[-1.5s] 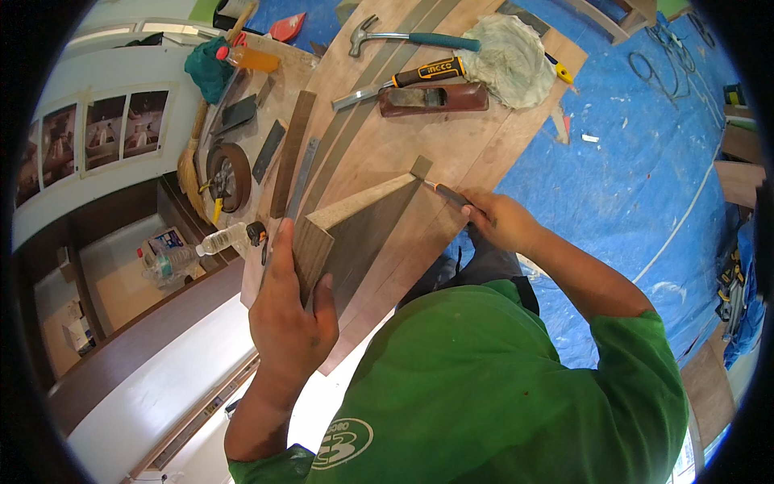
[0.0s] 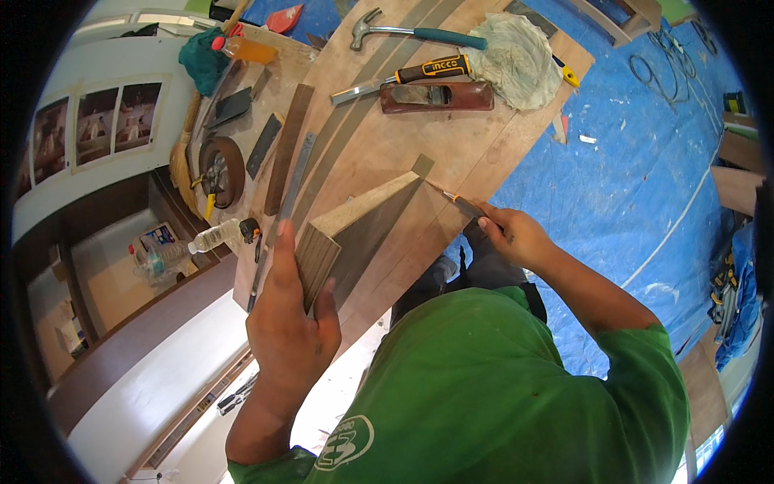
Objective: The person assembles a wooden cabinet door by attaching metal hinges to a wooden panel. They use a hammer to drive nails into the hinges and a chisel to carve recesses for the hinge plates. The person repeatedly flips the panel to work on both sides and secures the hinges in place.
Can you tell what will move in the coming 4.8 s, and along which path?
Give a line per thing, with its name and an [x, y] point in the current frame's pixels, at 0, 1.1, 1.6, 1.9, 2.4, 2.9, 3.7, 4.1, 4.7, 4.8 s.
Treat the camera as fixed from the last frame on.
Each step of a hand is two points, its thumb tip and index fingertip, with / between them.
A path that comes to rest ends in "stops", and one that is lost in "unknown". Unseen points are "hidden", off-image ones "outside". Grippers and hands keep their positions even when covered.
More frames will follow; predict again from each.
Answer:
wooden cabinet door with hinges: [345, 250] [351, 252] [350, 253] [347, 252] [347, 251] [351, 250] [349, 251] [348, 254] [330, 268] [327, 268]
black and orange utility knife: [464, 207] [446, 193] [462, 208] [458, 197] [445, 194] [468, 201] [463, 205] [445, 141] [457, 128] [457, 128]
small edge banding offcut: [423, 165] [423, 165] [423, 165] [423, 165] [423, 165] [423, 165] [423, 165] [423, 165] [428, 173] [441, 189]
left hand: [321, 290]/[279, 222] [326, 293]/[286, 227] [325, 297]/[286, 226] [323, 289]/[286, 223] [323, 290]/[281, 221] [325, 295]/[289, 221] [321, 294]/[289, 220] [323, 282]/[283, 214] [309, 263]/[261, 196] [307, 260]/[257, 193]
right hand: [482, 223]/[476, 205] [460, 206]/[447, 193] [475, 222]/[468, 203] [469, 212]/[460, 195] [459, 207]/[448, 192] [476, 216]/[467, 195] [479, 222]/[469, 205] [464, 162]/[463, 134] [446, 194]/[431, 172] [454, 202]/[441, 184]

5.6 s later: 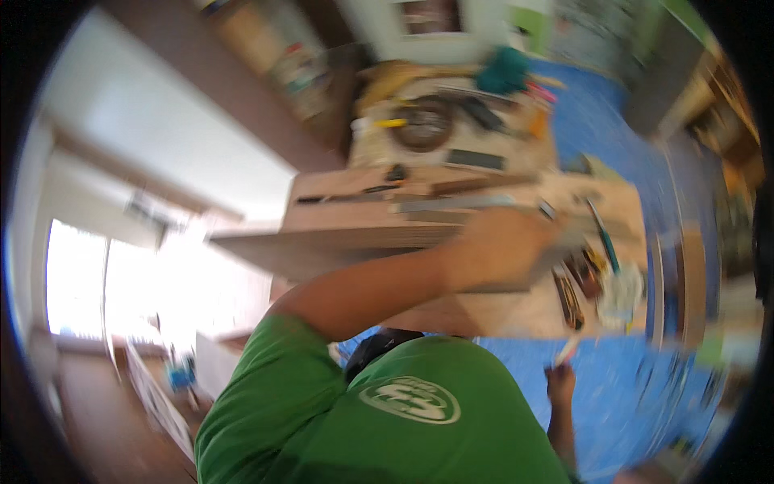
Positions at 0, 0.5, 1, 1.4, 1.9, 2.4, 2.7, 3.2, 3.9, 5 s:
wooden cabinet door with hinges: [393, 252] [361, 256] [393, 289] [386, 306] [392, 319] [394, 331] [404, 326] [414, 328] [407, 326] [399, 332]
left hand: [528, 263]/[556, 214] [556, 262]/[551, 221] [227, 308]/[202, 292] [196, 266]/[190, 252] [310, 255]/[306, 249] [305, 264]/[303, 261] [301, 265]/[303, 262] [302, 260]/[290, 261] [308, 252]/[286, 269] [280, 271]/[274, 290]
right hand: [547, 371]/[556, 367] [564, 275]/[575, 250] [569, 288]/[573, 274] [569, 305]/[577, 282] [573, 307]/[572, 302] [574, 316]/[574, 312] [569, 317]/[569, 311] [565, 316]/[562, 312] [561, 328]/[560, 326] [573, 314]/[561, 317]

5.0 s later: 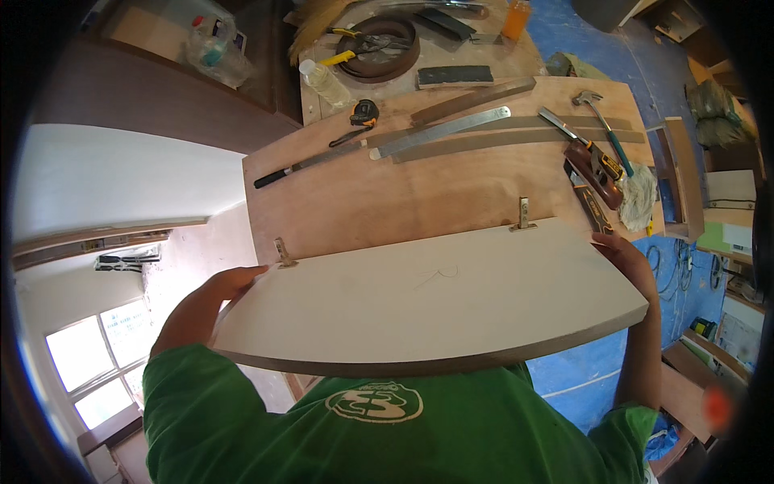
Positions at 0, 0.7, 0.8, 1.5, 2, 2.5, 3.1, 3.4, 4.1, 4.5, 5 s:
wooden cabinet door with hinges: [429, 296] [410, 288] [411, 285] [425, 267] [411, 245] [395, 230] [404, 221] [384, 248] [387, 263] [387, 270] [417, 235]
left hand: [265, 265]/[267, 287] [246, 271]/[248, 284] [248, 268]/[249, 282] [265, 261]/[267, 276] [218, 265]/[231, 263] [207, 262]/[211, 247] [214, 288]/[183, 292] [228, 289]/[188, 274] [248, 322]/[192, 280] [225, 334]/[197, 289] [234, 378]/[160, 331]
right hand: [616, 236]/[601, 240] [579, 271]/[572, 249] [576, 268]/[569, 245] [553, 250]/[556, 237] [607, 218]/[600, 208] [622, 186]/[609, 168] [613, 192]/[603, 175] [610, 187]/[603, 173] [614, 189]/[593, 161] [613, 192]/[596, 168] [599, 199]/[593, 181]

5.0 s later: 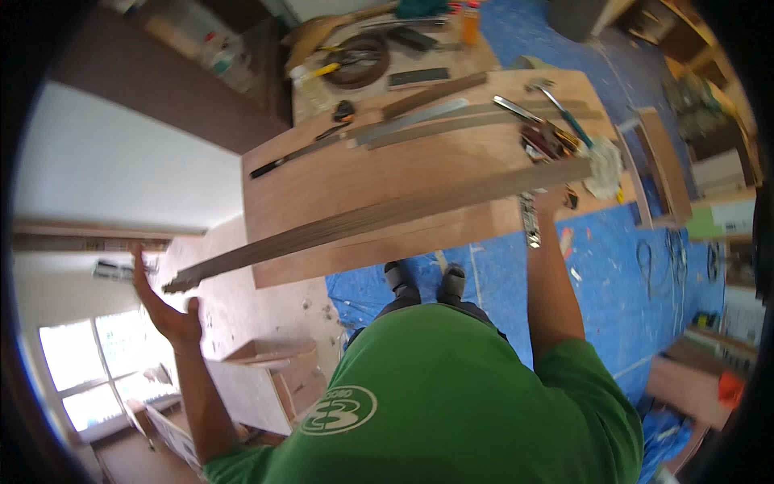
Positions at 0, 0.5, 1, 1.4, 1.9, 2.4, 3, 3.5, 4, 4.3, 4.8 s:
wooden cabinet door with hinges: [387, 215] [403, 192] [358, 215] [361, 225] [377, 209] [378, 211] [379, 243] [361, 283] [347, 293] [371, 274] [382, 281]
left hand: [202, 295]/[149, 249] [351, 213]/[321, 194] [373, 213]/[340, 186] [372, 216]/[337, 195] [365, 212]/[326, 199] [364, 221]/[325, 206] [371, 262]/[342, 241] [396, 334]/[375, 315] [402, 340]/[381, 327] [305, 362]/[292, 354] [292, 335]/[288, 325]
right hand: [553, 165]/[546, 153] [556, 189]/[581, 150] [538, 205]/[528, 147] [521, 215]/[527, 149] [521, 237]/[521, 149] [534, 230]/[530, 148] [630, 138]/[602, 135] [570, 205]/[550, 215] [555, 230]/[540, 227] [556, 232]/[544, 228] [543, 212]/[541, 221]

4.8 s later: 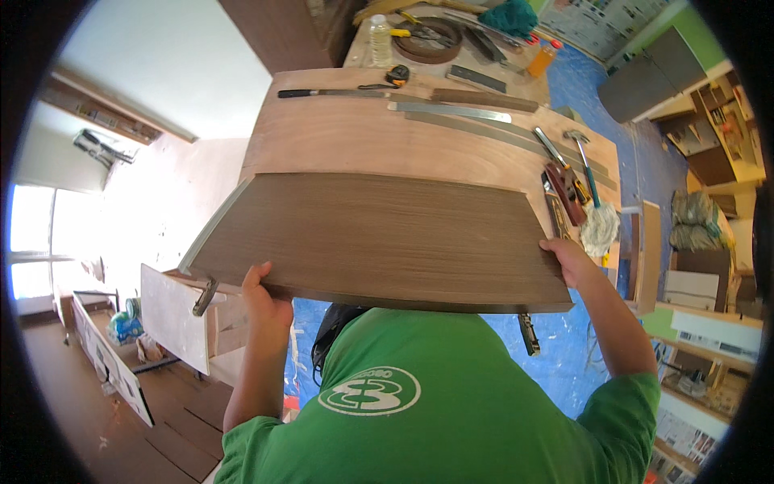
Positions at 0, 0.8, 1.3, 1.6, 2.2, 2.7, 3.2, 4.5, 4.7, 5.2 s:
wooden cabinet door with hinges: [385, 240] [387, 198] [385, 199] [387, 198] [384, 194] stops
left hand: [264, 263]/[263, 251] [276, 220]/[284, 212] [286, 221]/[297, 214] [288, 226]/[303, 221] [286, 225]/[305, 223] [311, 252]/[321, 259] [345, 294]/[361, 293] [388, 174]/[386, 166] stops
right hand: [542, 241]/[536, 248] [524, 212]/[523, 220] [516, 221]/[526, 230] [515, 222]/[527, 228] [513, 212]/[525, 215] [526, 220]/[532, 222] [455, 320]/[460, 326] [429, 367]/[429, 377] [448, 357]/[453, 365] [515, 298]/[520, 301]

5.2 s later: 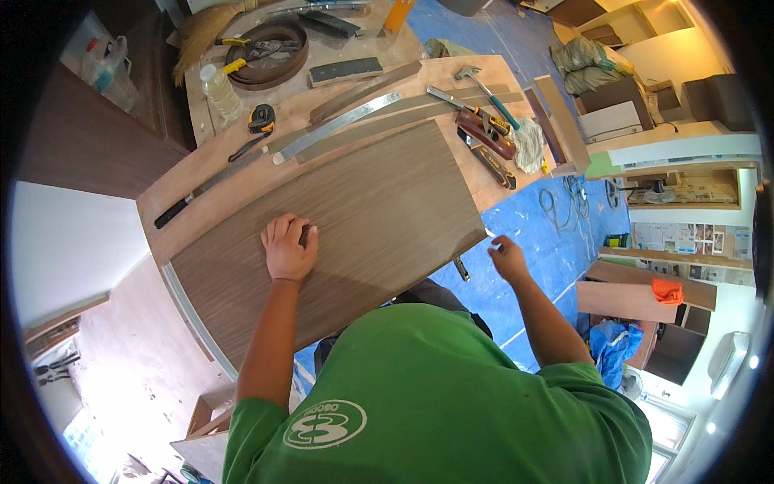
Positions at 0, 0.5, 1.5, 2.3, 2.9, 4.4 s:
wooden cabinet door with hinges: [339, 236] [339, 230] [334, 256] stops
claw hammer with teal grip: [490, 96] [490, 96] [485, 96] [433, 102] [388, 110] [341, 131]
left hand: [313, 229]/[305, 222] [294, 237]/[274, 213] [303, 236]/[279, 212] [304, 234]/[285, 209] [441, 178]/[427, 179] [438, 177]/[434, 175]
right hand: [489, 250]/[493, 248] [497, 138]/[495, 138] [476, 93]/[482, 92] [397, 100]/[409, 106] [370, 121]/[396, 116] [334, 145]/[359, 132]

